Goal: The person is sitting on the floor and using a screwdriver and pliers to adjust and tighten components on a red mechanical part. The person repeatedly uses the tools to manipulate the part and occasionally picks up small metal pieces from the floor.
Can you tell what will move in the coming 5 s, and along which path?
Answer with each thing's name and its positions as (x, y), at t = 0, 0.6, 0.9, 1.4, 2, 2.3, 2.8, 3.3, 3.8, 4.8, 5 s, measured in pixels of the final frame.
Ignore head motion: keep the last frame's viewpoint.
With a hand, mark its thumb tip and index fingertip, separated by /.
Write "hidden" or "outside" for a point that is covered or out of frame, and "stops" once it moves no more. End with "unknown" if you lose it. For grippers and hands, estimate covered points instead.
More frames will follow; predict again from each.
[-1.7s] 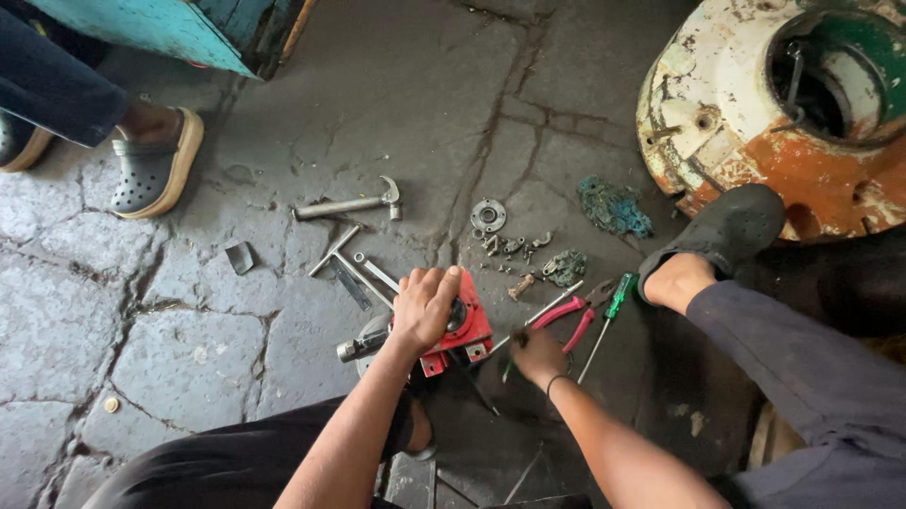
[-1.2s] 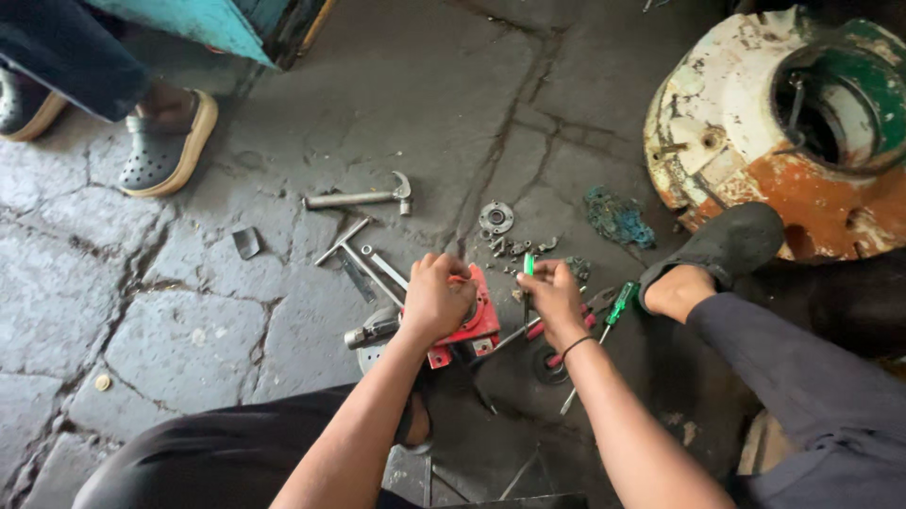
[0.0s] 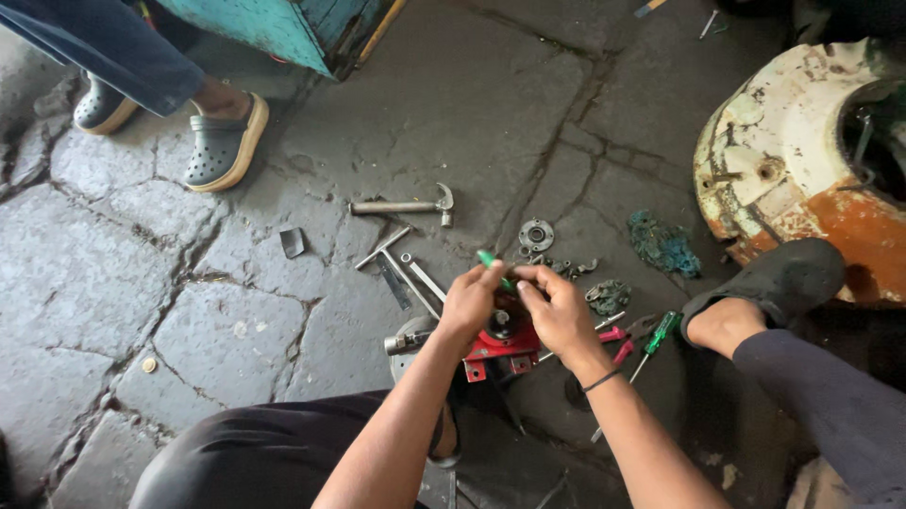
small green screwdriver: (497, 273) (487, 265) (489, 263) (490, 267) (508, 284) (508, 283) (504, 282) (514, 274) (518, 278) stops
pink-handled pliers: (624, 336) (624, 336) (624, 336) (624, 336) (624, 336) (624, 336) (624, 328) (694, 283) (651, 360) (589, 397) (578, 379)
left hand: (496, 264)/(509, 272) (499, 271)/(496, 268) (505, 274)/(493, 270) (507, 275)/(478, 272) (522, 288)/(498, 288) (522, 286)/(500, 290) (517, 286)/(496, 291) (526, 282)/(505, 280) (529, 290)/(512, 280) stops
right hand: (522, 285)/(512, 273) (538, 290)/(527, 286) (534, 291)/(525, 290) (529, 290)/(523, 292) (551, 317)/(548, 320) (598, 354)/(600, 355) (603, 349)/(604, 352) (646, 270)/(648, 273) (591, 318)/(605, 293) (568, 345)/(559, 275) (571, 338)/(565, 268)

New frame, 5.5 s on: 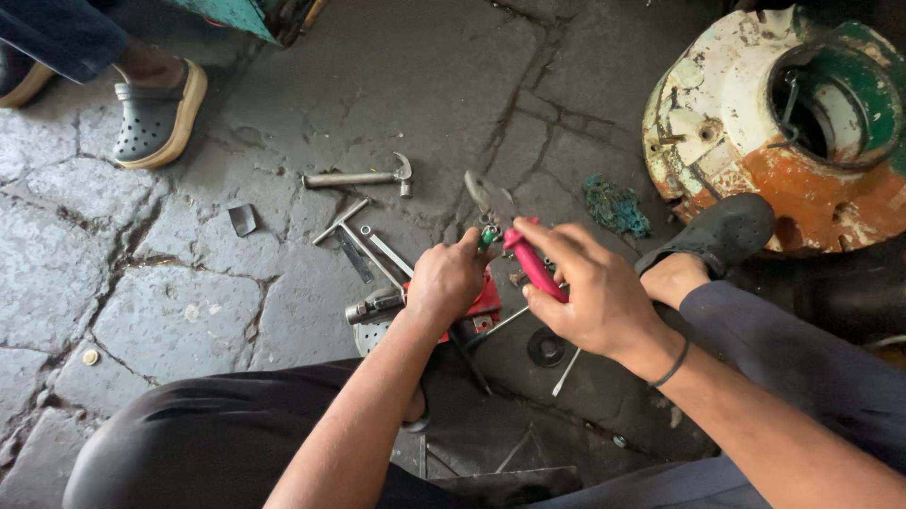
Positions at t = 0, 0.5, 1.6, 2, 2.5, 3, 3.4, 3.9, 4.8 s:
pink-handled pliers: (517, 239) (514, 251) (507, 250) (503, 259) (501, 263) (500, 261) (519, 233) (519, 219) (509, 241)
right hand: (530, 291)/(523, 219) (526, 299)/(515, 231) (526, 298)/(515, 223) (523, 308)/(509, 240) (518, 309)/(505, 240) (512, 313)/(502, 239) (526, 295)/(526, 216) (527, 285)/(536, 200) (518, 294)/(518, 220)

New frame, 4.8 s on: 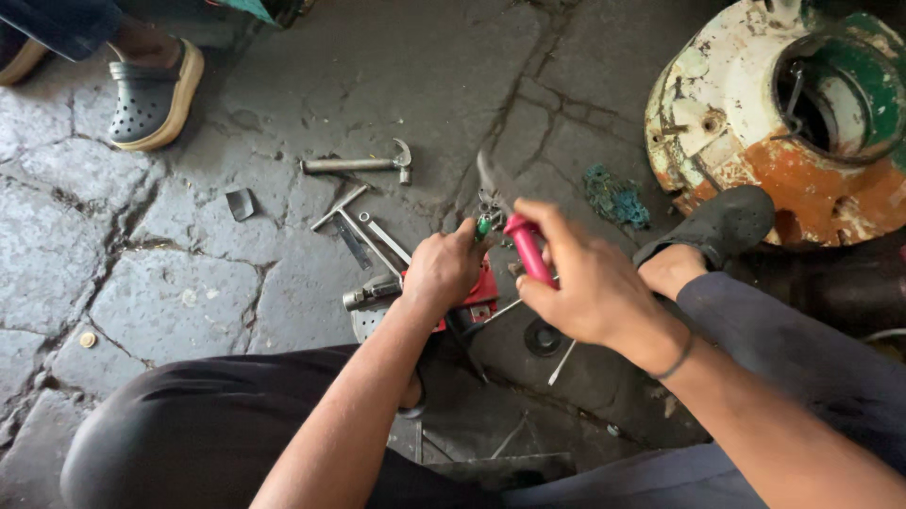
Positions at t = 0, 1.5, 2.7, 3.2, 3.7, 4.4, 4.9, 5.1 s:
small green screwdriver: (481, 229) (488, 233) (491, 233) (490, 238) (496, 239) (499, 241) stops
pink-handled pliers: (518, 226) (553, 328) stops
left hand: (489, 240)/(470, 238) (493, 248)/(475, 244) (477, 307)/(441, 241) (476, 303)/(442, 241) (476, 306)/(443, 242) (449, 282)/(447, 246) (479, 312)/(445, 240) (480, 309)/(445, 242)
right hand: (524, 281)/(527, 204) (527, 259)/(533, 250) (493, 222)/(500, 214) (490, 222)/(499, 217) (496, 224)/(505, 218) (457, 248)/(457, 240) (507, 226)/(517, 220) (510, 228)/(519, 222)

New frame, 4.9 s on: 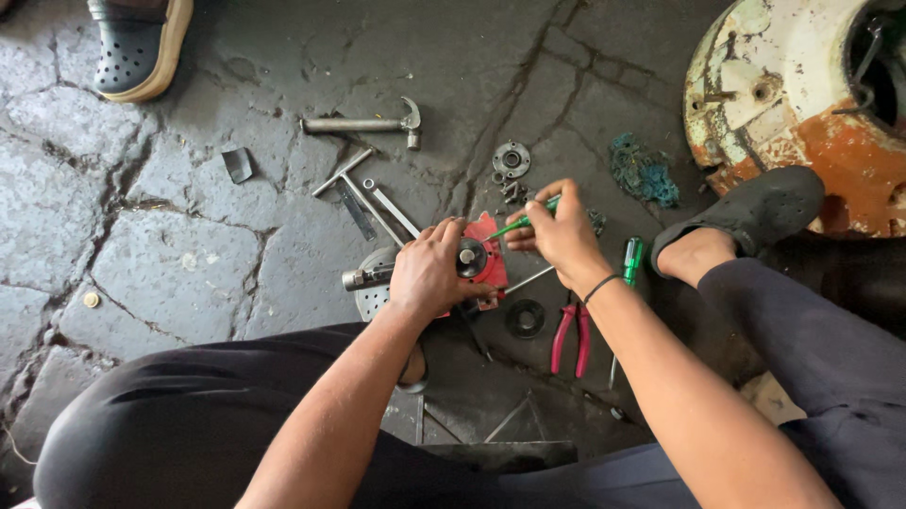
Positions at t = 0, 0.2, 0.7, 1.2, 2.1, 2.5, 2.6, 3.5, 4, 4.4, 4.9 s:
small green screwdriver: (522, 221) (527, 221) (543, 218) (563, 215) hidden hidden hidden (628, 234) (584, 294) (568, 302) (568, 302)
large green screwdriver: (627, 288) (627, 288) (627, 288) (627, 288) (627, 288) (627, 288) (627, 288) (627, 288) (627, 288) (642, 279) (683, 215)
left hand: (497, 295)/(461, 217) (497, 293)/(461, 219) (484, 278)/(465, 218) (498, 292)/(462, 217) (481, 271)/(463, 220) (484, 247)/(486, 226) (488, 254)/(492, 233) (501, 252)/(485, 235) (503, 253)/(480, 238) (499, 252)/(479, 238) (473, 211)/(460, 220)
right hand: (530, 203)/(540, 196) (533, 205)/(543, 198) (482, 222)/(490, 215) (544, 205)/(555, 200) (483, 230)/(490, 223) (480, 231)/(490, 225) (478, 235)/(491, 226) (604, 223)/(620, 205) (589, 288)/(584, 284) (605, 298)/(624, 299) (608, 208)/(602, 216)

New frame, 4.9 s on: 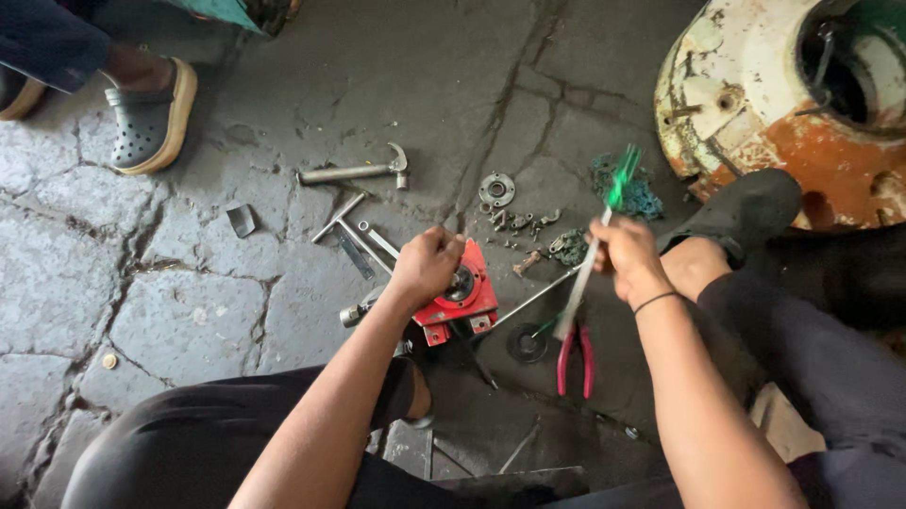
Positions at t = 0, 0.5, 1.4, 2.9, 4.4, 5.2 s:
pink-handled pliers: (576, 344) (576, 344) (576, 344) (597, 304) (553, 161) (640, 47)
large green screwdriver: (600, 229) (540, 225) (458, 253) (447, 228) (430, 279) (420, 285)
left hand: (461, 238)/(452, 247) (459, 249)/(454, 245) (489, 256)/(478, 250) (484, 245)/(479, 241) (492, 243)/(483, 241) (494, 250)/(481, 251)
right hand: (597, 224)/(594, 233) (540, 191)/(560, 188) (468, 219)/(495, 207) (596, 288)/(595, 294) (597, 261)/(544, 134) (633, 227)/outside

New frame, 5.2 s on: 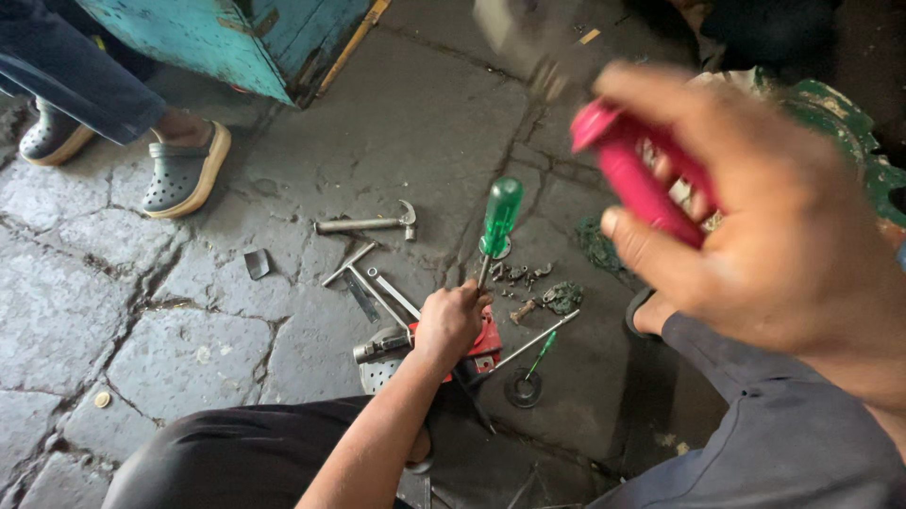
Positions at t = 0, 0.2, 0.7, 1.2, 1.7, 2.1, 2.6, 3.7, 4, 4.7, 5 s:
pink-handled pliers: (606, 130) (549, 226) (564, 200) (603, 180) (639, 143) (607, 164) (609, 165) (571, 218) (585, 349) (561, 382) (561, 382)
large green screwdriver: (491, 249) (495, 247) (497, 255) (497, 257) (497, 256) (499, 257) (502, 258) (483, 253) (466, 247) (497, 228) (521, 236)
left hand: (489, 300)/(477, 302) (488, 297)/(476, 300) (488, 302)/(474, 305) (487, 302)/(474, 304) (488, 304)/(474, 307) (487, 302)/(473, 306) (487, 302)/(473, 306) (482, 304)/(471, 305) (481, 302)/(473, 303) (489, 307)/(474, 308) (493, 338)/(482, 319)
right hand: (611, 228)/(615, 101) (575, 295)/(533, 190) (596, 273)/(571, 169) (593, 261)/(598, 145) (582, 238)/(599, 110) (600, 257)/(608, 117) (625, 257)/(622, 123) (568, 267)/(581, 203) (572, 366)/(590, 348) (488, 230)/(478, 220) (511, 212)/(502, 233)

